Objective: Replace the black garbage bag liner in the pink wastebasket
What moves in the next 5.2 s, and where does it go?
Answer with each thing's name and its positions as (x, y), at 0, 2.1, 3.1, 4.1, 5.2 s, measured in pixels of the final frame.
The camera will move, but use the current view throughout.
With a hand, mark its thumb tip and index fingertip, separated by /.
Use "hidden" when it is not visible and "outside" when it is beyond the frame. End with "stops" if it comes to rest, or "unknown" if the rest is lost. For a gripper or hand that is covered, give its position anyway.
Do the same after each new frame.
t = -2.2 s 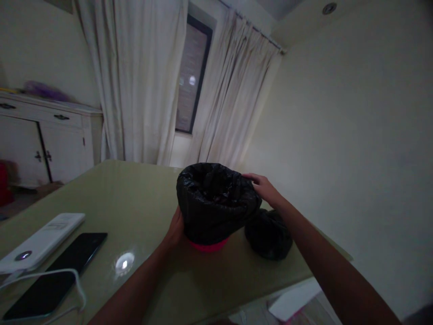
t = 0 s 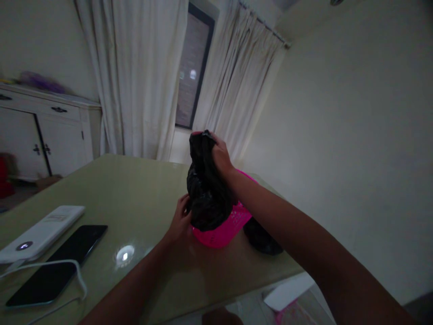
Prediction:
pink plastic wastebasket: (225, 226) (216, 205) (219, 235) (227, 254) (227, 254)
black garbage bag: (208, 185) (141, 198) (138, 247) stops
black garbage bag: (261, 237) (278, 230) (230, 189) (226, 205) (235, 205)
left hand: (196, 207)/(193, 195) (109, 189)/(86, 185) (251, 236)/(239, 237) (214, 185)/(216, 183) (224, 178)/(222, 169)
right hand: (200, 135)/(194, 135) (269, 225)/(270, 217) (239, 179)/(237, 171) (248, 206)/(242, 191) (266, 202)/(255, 188)

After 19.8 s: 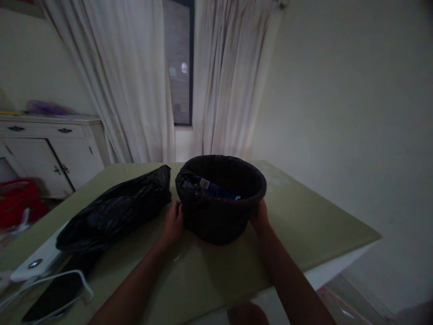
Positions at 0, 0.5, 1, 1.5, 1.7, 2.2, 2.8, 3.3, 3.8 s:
pink plastic wastebasket: hidden (225, 256) (239, 280) (253, 324) (254, 324) outside outside (269, 323) outside
black garbage bag: (220, 199) (223, 197) (224, 198) (215, 216) (219, 218) (225, 215) (217, 226) (245, 216) (267, 217)
left hand: (185, 205)/(187, 206) (188, 221)/(185, 208) (254, 226)/(241, 226) (279, 254)/(249, 241) (275, 253)/(251, 243) (302, 267)/(271, 261) (303, 264)/(280, 260) (279, 262)/(275, 239) (252, 297)/(231, 268)

